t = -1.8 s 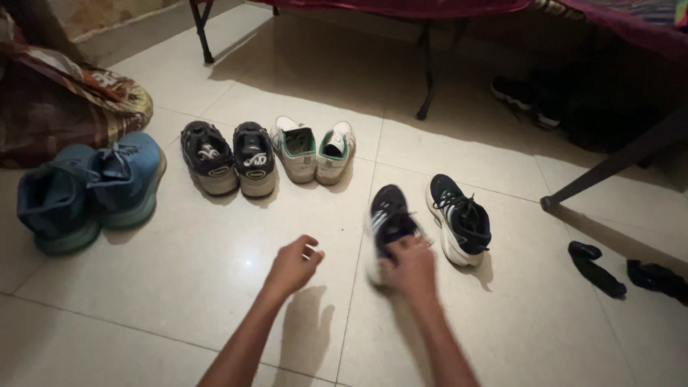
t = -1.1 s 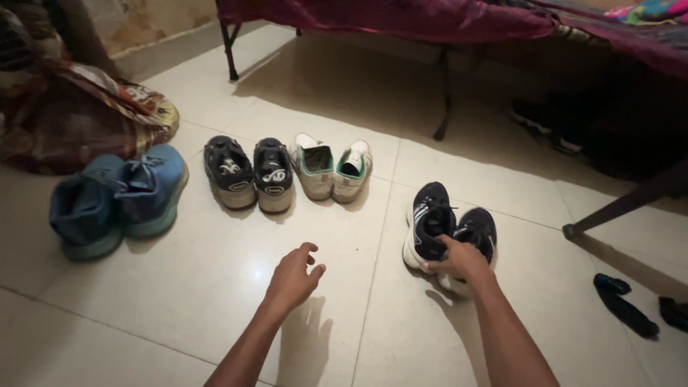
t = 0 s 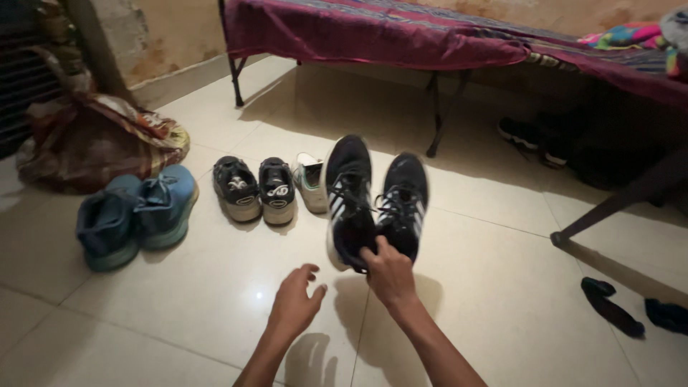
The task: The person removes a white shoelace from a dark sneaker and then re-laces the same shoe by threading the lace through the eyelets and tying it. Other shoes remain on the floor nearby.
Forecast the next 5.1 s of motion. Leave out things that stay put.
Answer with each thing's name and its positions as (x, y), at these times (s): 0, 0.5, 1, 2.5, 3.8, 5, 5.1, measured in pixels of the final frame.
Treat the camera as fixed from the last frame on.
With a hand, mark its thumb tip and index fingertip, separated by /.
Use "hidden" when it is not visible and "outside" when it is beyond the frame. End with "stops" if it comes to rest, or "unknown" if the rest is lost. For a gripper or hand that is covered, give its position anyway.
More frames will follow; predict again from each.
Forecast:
black sneaker with white stripes: (349, 201) (214, 274) (247, 304) (192, 215) (225, 221) stops
black sneaker with white stripes: (402, 207) (284, 268) (302, 278) (247, 231) (264, 224) stops
dark sneaker with gray trim: (238, 188) (238, 188) (238, 188) (332, 199) (311, 286) stops
dark sneaker with gray trim: (277, 190) (277, 190) (283, 175) (387, 228) (373, 306) (358, 308) (358, 308)
white shoelace: hidden hidden hidden hidden (371, 343) (423, 270) (409, 246)
left hand: (324, 286)/(317, 269) (262, 318)/(260, 259) (332, 352)/(325, 317) (227, 261)/(240, 242) (362, 320)/(358, 305) (365, 250)/(372, 258) (309, 213)/(315, 212)
right hand: (370, 261)/(363, 252) (264, 298)/(261, 284) (265, 225)/(257, 179) (378, 226)/(371, 204) (375, 344)/(380, 330) (485, 285)/(483, 285) (509, 279)/(507, 282)

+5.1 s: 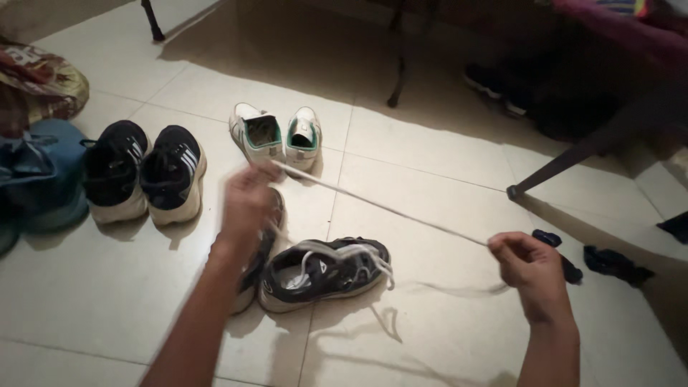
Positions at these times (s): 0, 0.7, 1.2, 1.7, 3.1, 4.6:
dark sneaker with gray trim: (325, 274) (325, 274) (362, 277) (376, 270) (362, 271) (367, 281)
white shoelace: (387, 210) (372, 298) (455, 277) (489, 288) (468, 301) (477, 298)
left hand: (271, 174)/(278, 172) (426, 239)/(431, 217) (360, 283)/(370, 273) (350, 270)/(361, 262) (364, 290)/(364, 284) (404, 316)/(388, 294)
right hand: (491, 242)/(488, 245) (437, 222)/(411, 222) (410, 252)/(412, 249) (502, 261)/(498, 264) (391, 308)/(388, 300) (474, 270)/(477, 264)

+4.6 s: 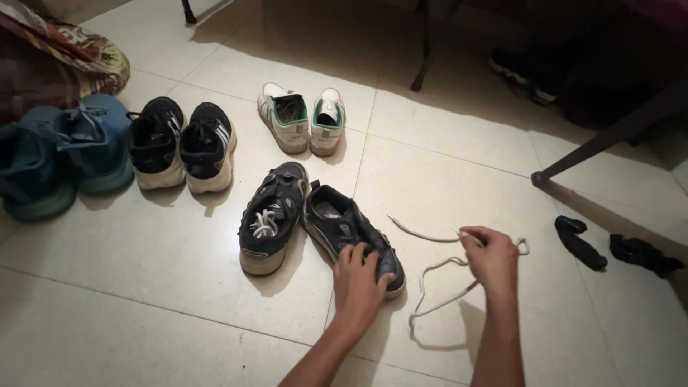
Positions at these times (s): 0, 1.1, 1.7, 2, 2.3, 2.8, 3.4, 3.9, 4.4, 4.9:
dark sneaker with gray trim: (353, 236) (364, 233) (359, 228) (370, 236) stops
white shoelace: (462, 261) (452, 260) (445, 262) (445, 263) (413, 265) (409, 266) (386, 254) (396, 260) (393, 255) (390, 260)
left hand: (389, 275)/(374, 255) (369, 257)/(370, 255) (366, 256)/(367, 255) (341, 243)/(343, 241) (251, 189)/(255, 187) (322, 213)/(316, 194) (294, 179)/(296, 174) (245, 126)/(245, 126) (244, 120)/(266, 115) (198, 96)/(214, 106)
right hand: (461, 234)/(465, 229) (382, 259)/(382, 255) (368, 261)/(377, 243) (368, 268)/(370, 257) (376, 268)/(378, 258) (376, 267)/(379, 262) (394, 267)/(395, 259) (500, 263)/(504, 246) (409, 233)/(408, 214) (506, 215)/(503, 215)

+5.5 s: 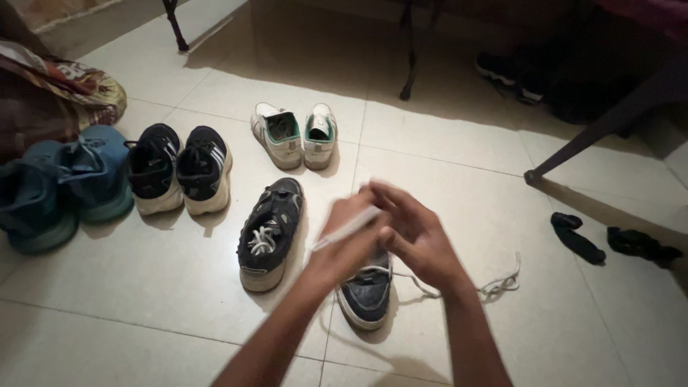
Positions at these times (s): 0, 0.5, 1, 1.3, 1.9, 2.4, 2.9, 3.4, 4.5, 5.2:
dark sneaker with gray trim: (365, 271) (365, 271) (365, 271) (365, 271) (351, 258) (354, 258) (355, 259) (347, 258) (382, 262) (382, 262)
white shoelace: (403, 276) (423, 292) (440, 295) (393, 289) (404, 291) (419, 292) (423, 287) (409, 291) (364, 283) (385, 279)
left hand: (391, 220)/(388, 212) (434, 260)/(402, 234) (391, 305)/(392, 305) (377, 289)/(375, 288) (362, 288)/(361, 278) (356, 285)/(360, 277) (346, 281)/(348, 275) (336, 280)/(336, 278) (125, 180)/(105, 163) (331, 266)/(334, 263)
right hand: (386, 235)/(378, 191) (421, 276)/(409, 264) (504, 224)/(489, 229) (394, 271)/(394, 267) (381, 282)/(383, 277) (370, 287)/(368, 279) (368, 288)/(368, 283) (346, 289)/(347, 280) (401, 292)/(396, 277) (413, 291)/(409, 265)

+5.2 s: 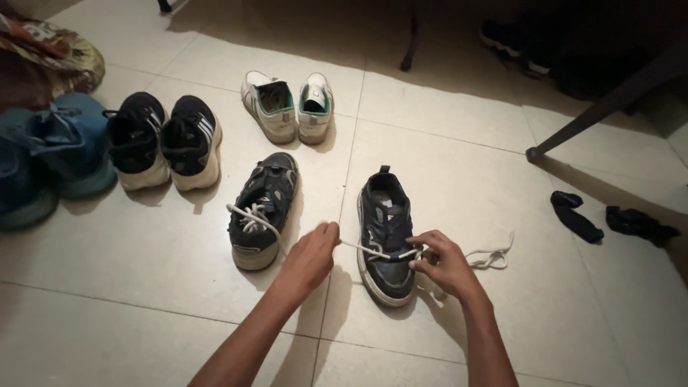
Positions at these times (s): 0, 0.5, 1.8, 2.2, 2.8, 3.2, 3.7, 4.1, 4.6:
white shoelace: (382, 256) (382, 255) (358, 246) (352, 253) (362, 265) (403, 257) (376, 256) (372, 254) (364, 260)
left hand: (326, 242)/(330, 239) (320, 195)/(324, 197) (109, 128)/(126, 133) (38, 82)/(56, 79) (363, 207)/(370, 190) (385, 247)/(370, 238) (355, 251)/(355, 239) (356, 251)/(355, 242) (349, 253)/(352, 238)
right hand: (410, 267)/(407, 242) (442, 261)/(439, 234) (373, 276)/(376, 253) (376, 276)/(380, 235) (389, 233)/(386, 220) (414, 226)/(409, 226) (375, 252)/(377, 248) (371, 251)/(371, 246) (353, 269)/(360, 228)

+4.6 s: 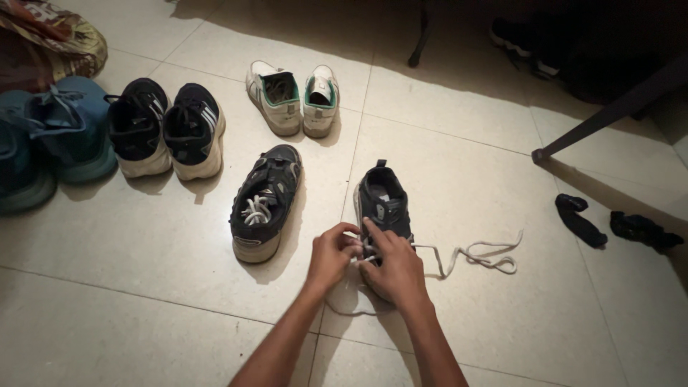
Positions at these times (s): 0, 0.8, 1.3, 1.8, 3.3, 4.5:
white shoelace: (371, 255) (368, 247) (373, 243) (367, 198) (379, 244) (376, 244)
left hand: (356, 248)/(359, 232) (276, 193)/(283, 178) (337, 211)/(334, 212) (324, 131)/(339, 141) (369, 233)/(371, 226) (365, 232)/(364, 227)
right hand: (360, 263)/(368, 222) (382, 274)/(380, 232) (380, 266)/(382, 232) (359, 232)/(364, 205) (388, 242)/(393, 230) (384, 236)/(390, 222)

